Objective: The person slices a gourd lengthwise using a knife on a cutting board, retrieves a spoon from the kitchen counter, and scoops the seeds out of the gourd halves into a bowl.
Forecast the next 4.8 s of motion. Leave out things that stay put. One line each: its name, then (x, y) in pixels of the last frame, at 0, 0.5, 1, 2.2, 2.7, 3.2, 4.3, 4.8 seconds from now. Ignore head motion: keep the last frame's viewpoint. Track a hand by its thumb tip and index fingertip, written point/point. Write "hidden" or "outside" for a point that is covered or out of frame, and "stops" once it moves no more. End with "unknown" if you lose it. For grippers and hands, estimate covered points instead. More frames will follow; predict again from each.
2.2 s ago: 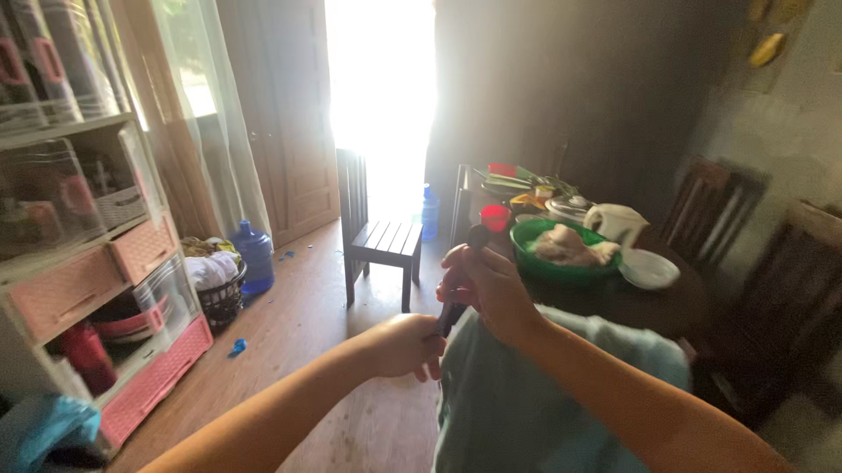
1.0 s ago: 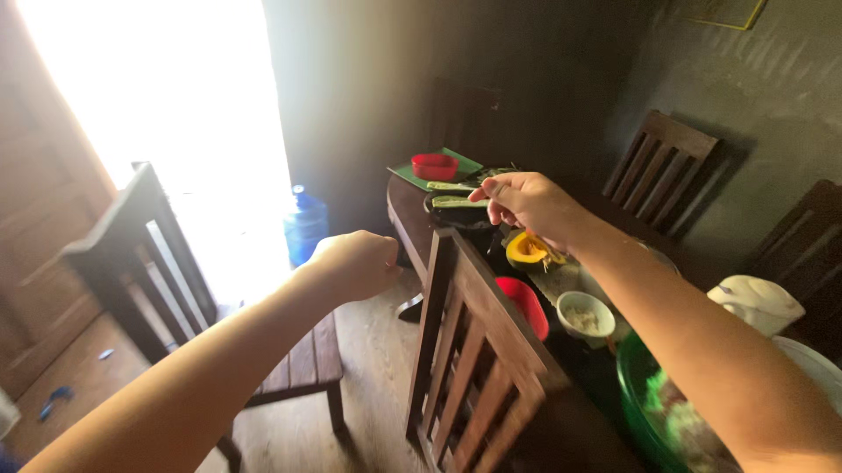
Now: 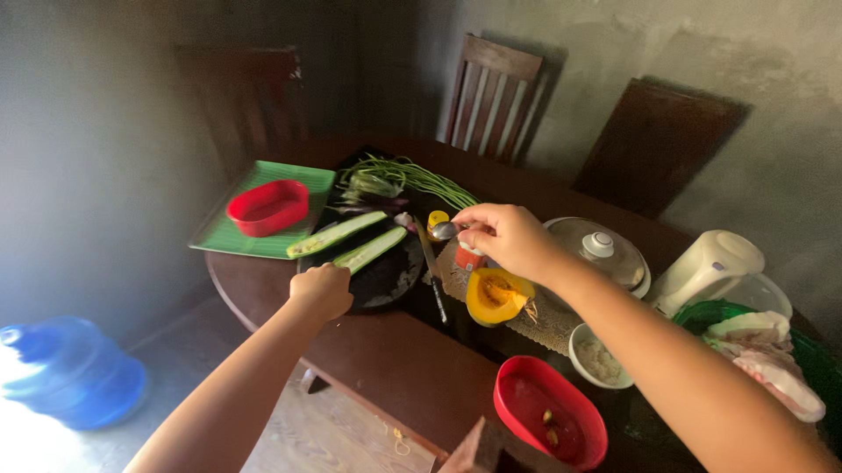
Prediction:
metal spoon: (449, 230) (465, 253) (448, 237) (448, 246) (447, 254) (441, 275) (445, 301) (461, 284)
long green gourd half: (371, 250) (415, 286) (427, 241) (445, 314) (446, 316) (441, 314) (439, 310) (445, 301)
strip of gourd pulp and seeds: hidden hidden hidden hidden hidden hidden (443, 310) (459, 301)
left hand: (342, 297)/(340, 286) (397, 329)/(380, 301) (405, 201)/(394, 190) (435, 247)/(453, 265) (432, 252)/(454, 270) (427, 252)/(451, 270) (424, 246)/(449, 259) (453, 275)/(442, 259)
right hand: (463, 237)/(453, 225) (472, 257)/(473, 259) (455, 242)/(450, 234) (455, 255)/(454, 250) (451, 261)/(457, 262) (459, 285)/(451, 268) (460, 303)/(454, 302) (465, 286)/(457, 283)

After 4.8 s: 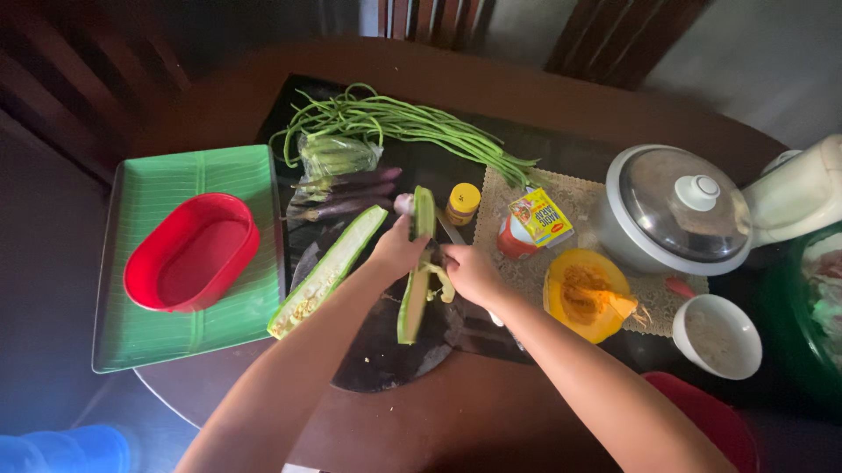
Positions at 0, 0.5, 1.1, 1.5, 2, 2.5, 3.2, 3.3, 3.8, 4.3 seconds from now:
metal spoon: (442, 256) (415, 248) (428, 286) (418, 296) (407, 296) (426, 243) (413, 266) (407, 276) hidden hidden
long green gourd half: (417, 268) (410, 240) (408, 234) (408, 230) (410, 245) (426, 244) (422, 240) stops
strip of gourd pulp and seeds: (441, 280) (422, 271) (416, 303) (410, 307) (380, 313) (378, 310) (375, 303) (370, 302) (374, 310) (369, 314)
left hand: (427, 235)/(408, 211) (395, 203)/(411, 206) (386, 201)/(413, 208) (389, 201)/(412, 208) (410, 228)/(418, 226) (419, 238)/(433, 244) (422, 248)/(425, 237) (419, 247)/(422, 233) (419, 244)/(421, 226) (416, 247)/(417, 228)
right hand: (448, 261)/(435, 254) (436, 254)/(430, 249) (447, 296)/(438, 287) (440, 312)/(433, 288) (421, 309)/(421, 307) (434, 267)/(431, 266) (428, 288)/(424, 279) (420, 297)/(426, 294) (411, 345)/(413, 331) (424, 321)/(427, 305)

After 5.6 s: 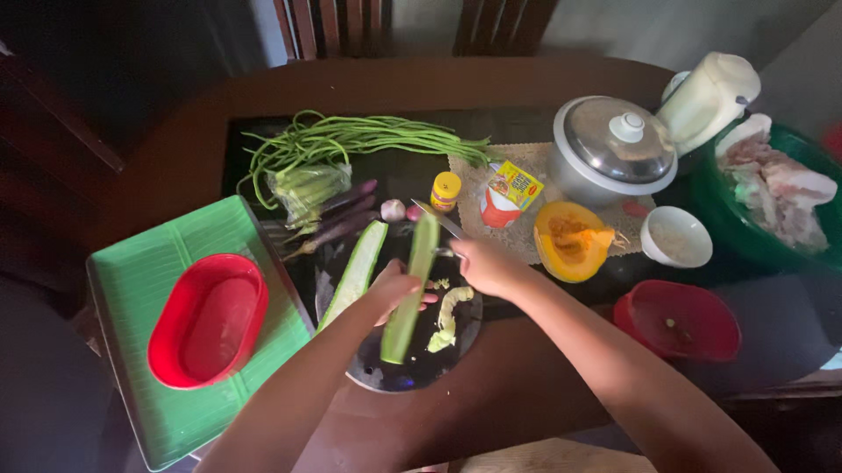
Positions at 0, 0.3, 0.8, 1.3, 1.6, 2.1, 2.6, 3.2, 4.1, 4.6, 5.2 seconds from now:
metal spoon: (447, 251) (443, 229) hidden hidden hidden hidden hidden (423, 137) (429, 150) (433, 164) (422, 146)
long green gourd half: (412, 286) (409, 292) (420, 295) (422, 198) (422, 195) (412, 189) (405, 182) (419, 187) (430, 196) (431, 197) (423, 185)
left hand: (421, 283)/(416, 270) (409, 253)/(435, 272) (402, 241)/(427, 246) (392, 100)/(451, 133) (371, 96)/(446, 130) (361, 87)/(433, 134) (346, 81)/(417, 126) (374, 83)/(436, 120) (383, 90)/(448, 134) (381, 95)/(445, 128) (379, 79)/(439, 124)
right hand: (467, 262)/(459, 261) (455, 241)/(446, 222) (429, 263)/(415, 235) (447, 143)/(435, 104) (435, 158)/(419, 121) (436, 164)/(422, 145) (438, 192)/(414, 145) (446, 171)/(432, 136) (450, 184)/(437, 148) (454, 199)/(440, 163) (443, 184)/(433, 145)

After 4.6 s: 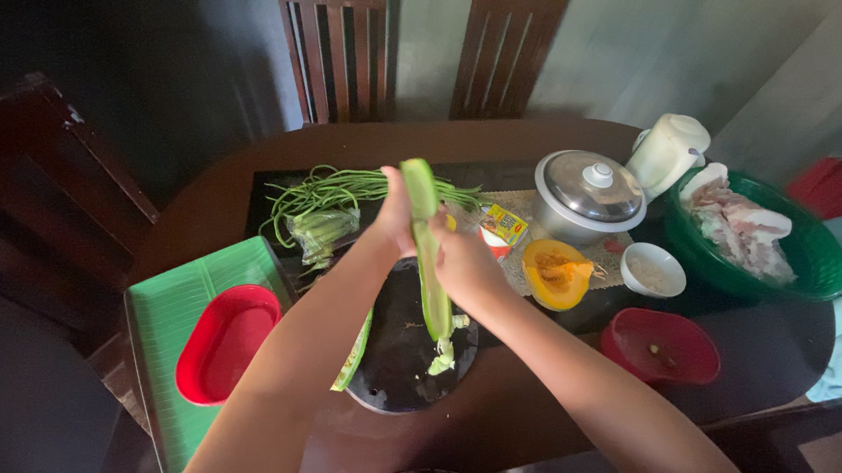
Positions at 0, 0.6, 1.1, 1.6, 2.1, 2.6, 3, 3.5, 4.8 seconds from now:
metal spoon: (425, 221) (415, 207) (411, 207) (409, 225) (412, 235) (417, 235) (413, 214) (406, 231) (410, 250)
long green gourd half: (429, 250) (421, 239) (414, 228) (415, 233) (416, 242) (406, 237) (407, 243) (407, 242) (410, 237)
left hand: (382, 167)/(439, 190) (380, 155)/(433, 187) (369, 148)/(424, 179) (370, 150)/(423, 181) (371, 159)/(423, 184) (372, 173)/(417, 191) (384, 186)/(426, 219) (377, 185)/(418, 205) (381, 176)/(421, 199)
right hand: (444, 249)/(431, 219) (435, 237)/(425, 204) (434, 227)/(417, 209) (430, 253)/(420, 221) (432, 260)/(420, 228) (413, 253)/(413, 232) (425, 220)/(415, 217) (423, 247)/(410, 230) (432, 272)/(417, 247)

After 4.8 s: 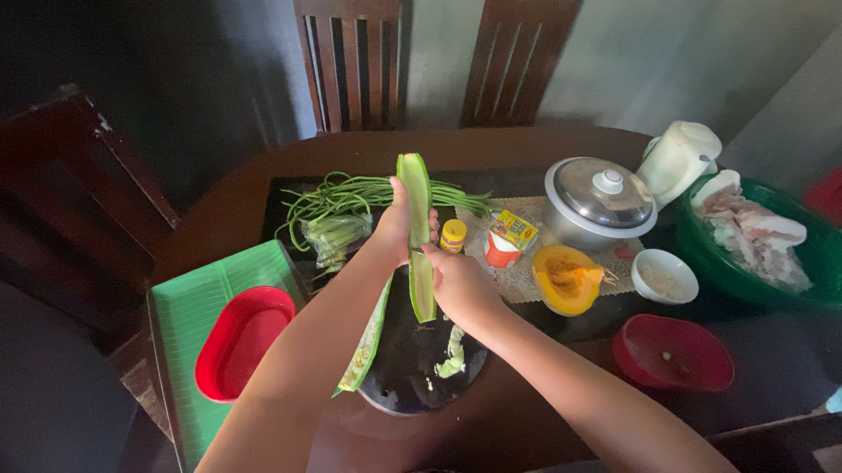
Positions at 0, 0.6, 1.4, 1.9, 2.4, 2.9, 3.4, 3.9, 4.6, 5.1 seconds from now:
metal spoon: (418, 250) (421, 244) (430, 239) (430, 223) (453, 173) (448, 179) (445, 186) (436, 203) (435, 187) (438, 183)
long green gourd half: (418, 238) (418, 225) (402, 218) (400, 249) (411, 255) (434, 252) (435, 258) (417, 268) (413, 258) (419, 257)
left hand: (391, 177)/(429, 201) (388, 164)/(426, 187) (368, 168)/(420, 182) (387, 181)/(418, 223) (425, 205)/(427, 193) (432, 215)/(438, 187) (440, 210)/(447, 188) (444, 213)/(453, 198) (426, 223)/(438, 202) (434, 213)/(446, 198)
right hand: (439, 272)/(425, 247) (439, 265)/(425, 244) (419, 254)/(421, 260) (444, 233)/(445, 222) (457, 177)/(464, 177) (452, 189)/(462, 186) (451, 204)/(462, 204) (437, 205)/(446, 214) (445, 199)/(449, 196) (446, 192)/(452, 197)

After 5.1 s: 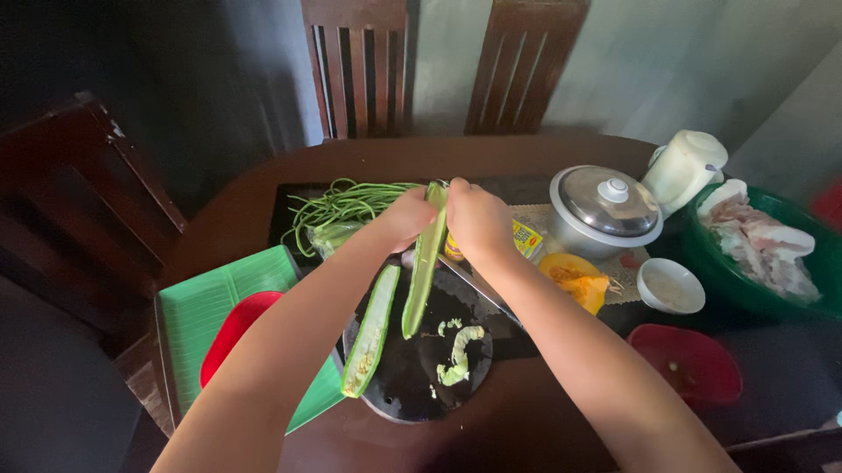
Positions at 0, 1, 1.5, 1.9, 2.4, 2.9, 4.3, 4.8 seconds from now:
metal spoon: (443, 187) (444, 198) (432, 217) (423, 231) (455, 198) (444, 212) (446, 299) (539, 312)
long green gourd half: (425, 260) (433, 263) (440, 263) (422, 223) (424, 235) (436, 230) (388, 197) (392, 290)
left hand: (441, 216)/(452, 201) (434, 224)/(450, 206) (427, 210)/(444, 194) (404, 177)/(422, 158) (417, 189)/(437, 210) (424, 181)/(444, 192) (351, 155)/(379, 162) (379, 240)/(394, 254)
right hand: (452, 195)/(458, 200) (451, 208)/(455, 208) (449, 213)/(455, 213) (429, 237)/(428, 247) (461, 198)/(470, 205) (457, 228)/(458, 220) (459, 297)/(461, 296) (452, 302)/(475, 306)

